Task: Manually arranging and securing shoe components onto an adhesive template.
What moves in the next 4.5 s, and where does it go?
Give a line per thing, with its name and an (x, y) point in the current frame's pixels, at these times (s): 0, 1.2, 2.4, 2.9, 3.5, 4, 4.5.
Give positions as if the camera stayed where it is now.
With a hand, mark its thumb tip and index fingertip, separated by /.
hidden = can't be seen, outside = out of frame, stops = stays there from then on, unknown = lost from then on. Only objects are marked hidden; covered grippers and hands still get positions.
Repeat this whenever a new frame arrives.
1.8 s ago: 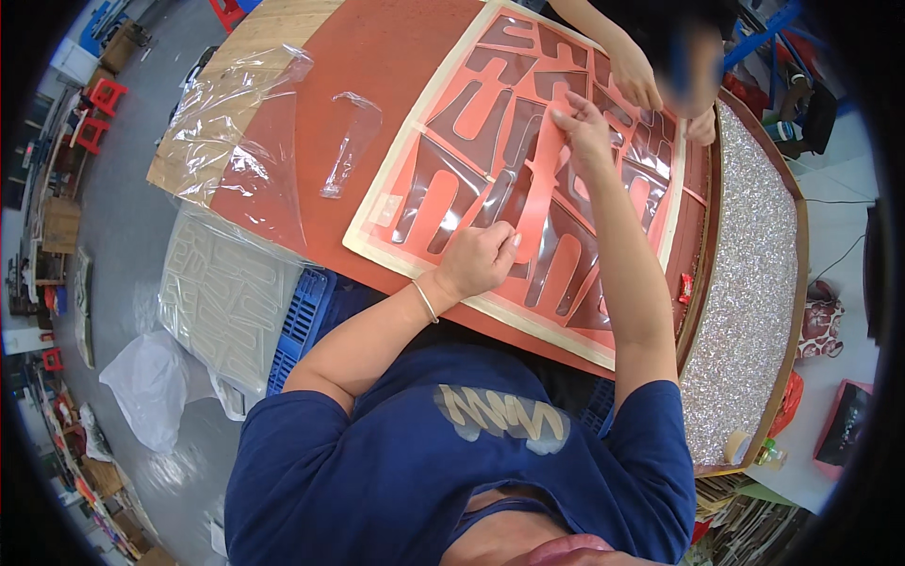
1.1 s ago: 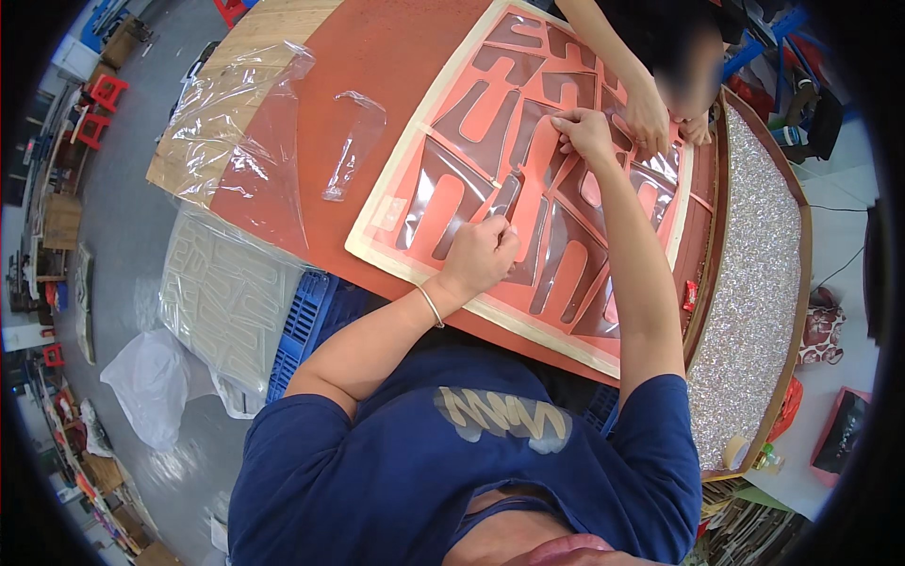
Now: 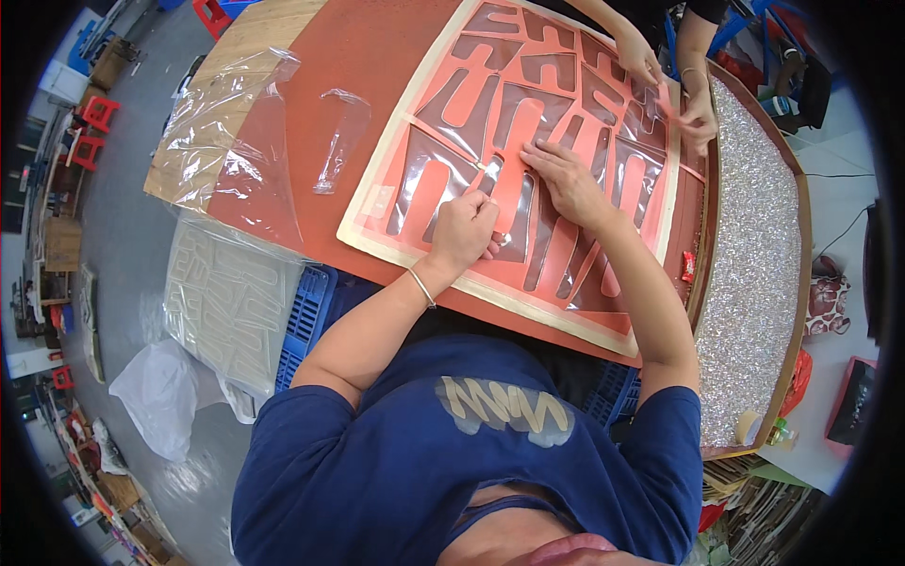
roll of beige tape: (749, 429) (749, 429) (749, 429) (749, 429) (748, 424) (761, 368) (786, 315)
left hand: (492, 203)/(495, 221) (478, 234)/(472, 227) (462, 138)/(429, 81) (419, 171)/(398, 131) (402, 210)/(378, 180) (383, 211)/(366, 189) unknown
right hand: (545, 174)/(526, 154) (530, 174)/(502, 158) (701, 273)/(718, 258) (692, 304)/(706, 293) (734, 423)/(739, 427) (756, 371)/(756, 369) (778, 313)/(779, 311)

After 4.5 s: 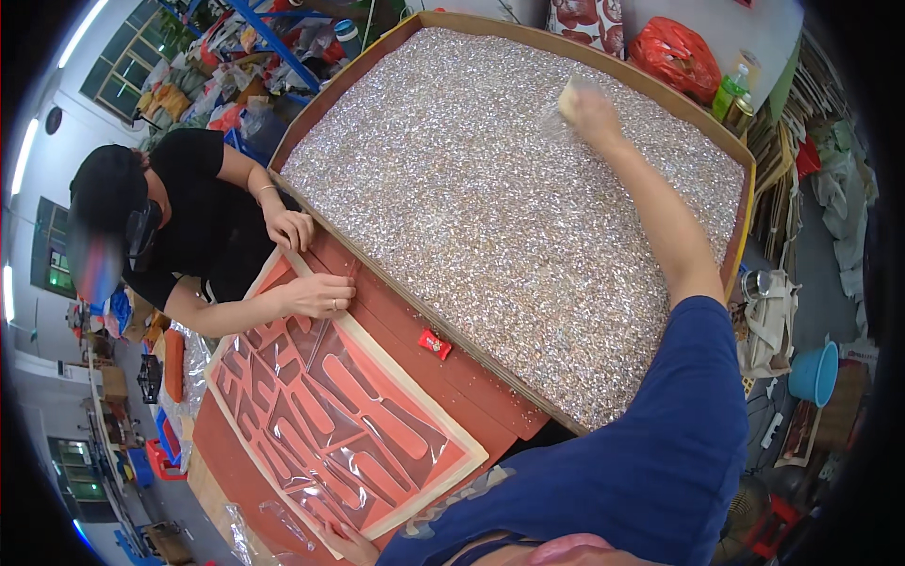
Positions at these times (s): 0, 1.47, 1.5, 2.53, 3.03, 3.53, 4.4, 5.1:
long pink strip: (310, 454) (310, 454) (310, 454) (310, 454) (320, 462) (287, 442) hidden (553, 164)
pink adhesive template sheet with taped border: (330, 410) (330, 410) (330, 410) (330, 410) (306, 401) (267, 381) (397, 236) (471, 205)
roll of beige tape: (577, 99) (715, 214) (715, 218) (546, 327) (461, 202) (504, 165) (819, 383) (707, 179)
right hand: (578, 103)/(576, 98) (682, 203)/(688, 202) (684, 208)/(690, 207) (582, 337)/(571, 336) (478, 218)/(466, 214) (503, 176)/(495, 167) (642, 369)/(643, 293) (695, 186)/(703, 180)

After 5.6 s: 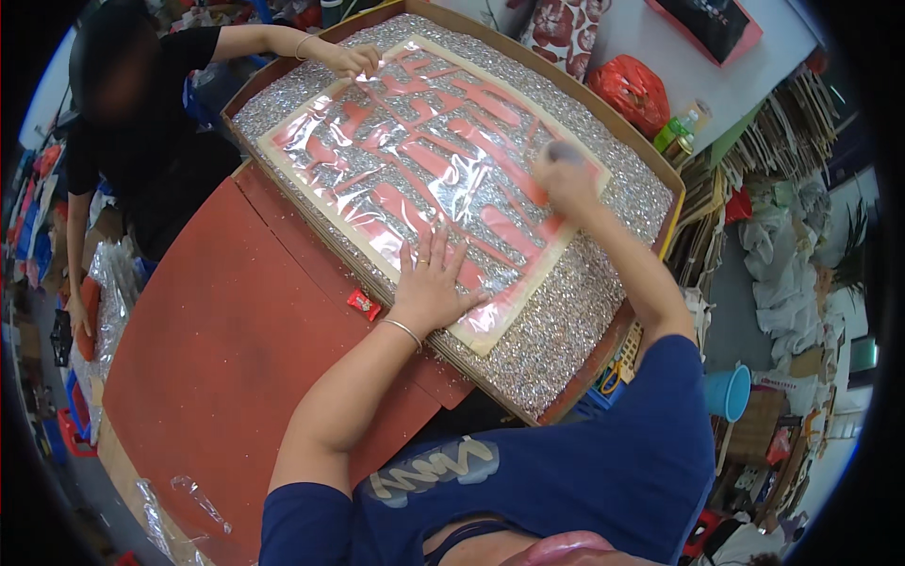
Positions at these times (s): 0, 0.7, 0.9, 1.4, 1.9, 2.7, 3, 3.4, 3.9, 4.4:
roll of beige tape: (561, 161) (494, 147) (501, 116) (488, 89) (461, 167) (565, 176) (530, 168) (442, 128) (371, 147) (340, 175)
left hand: (484, 294)/(460, 238) (481, 299)/(457, 242) (485, 297)/(461, 240) (486, 302)/(463, 246) (472, 301)/(449, 244) (478, 299)/(441, 234) (484, 295)/(448, 231) unknown
right hand: (540, 166)/(546, 168) (490, 159)/(493, 156) (488, 126)/(504, 131) (469, 96)/(475, 102) (441, 201)/(453, 198) (535, 209)/(540, 209) (514, 193)/(509, 182) (423, 155)/(434, 153) (364, 179)/(377, 173) (343, 206)/(352, 197)

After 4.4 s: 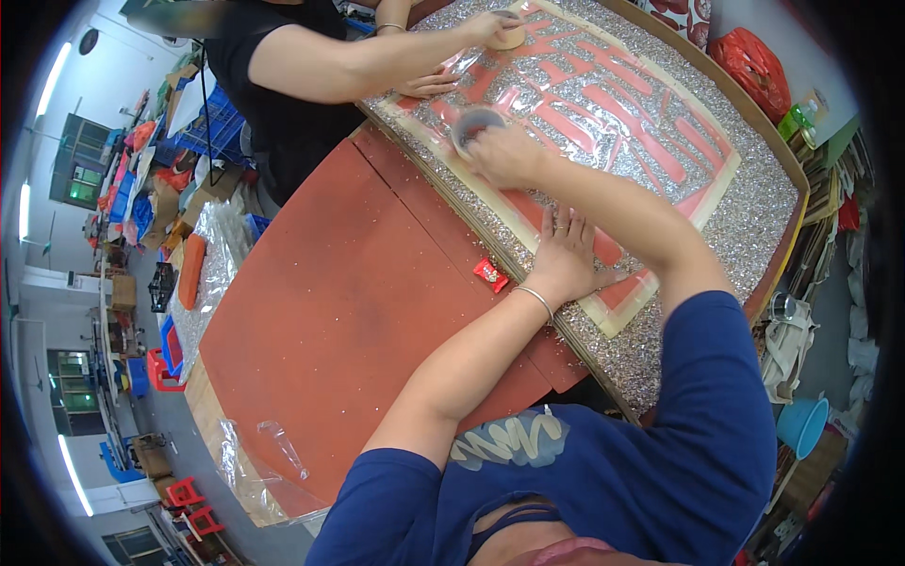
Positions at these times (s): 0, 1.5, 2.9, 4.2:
roll of beige tape: (479, 134) (649, 233) (652, 169) (658, 130)
left hand: (618, 277)/(588, 205) (610, 270)/(579, 198) (554, 203)/(532, 158) (581, 239)/(573, 195)
right hand: (478, 166)/(488, 157) (636, 275)/(652, 267) (634, 209)/(637, 206) (644, 159)/(641, 151)

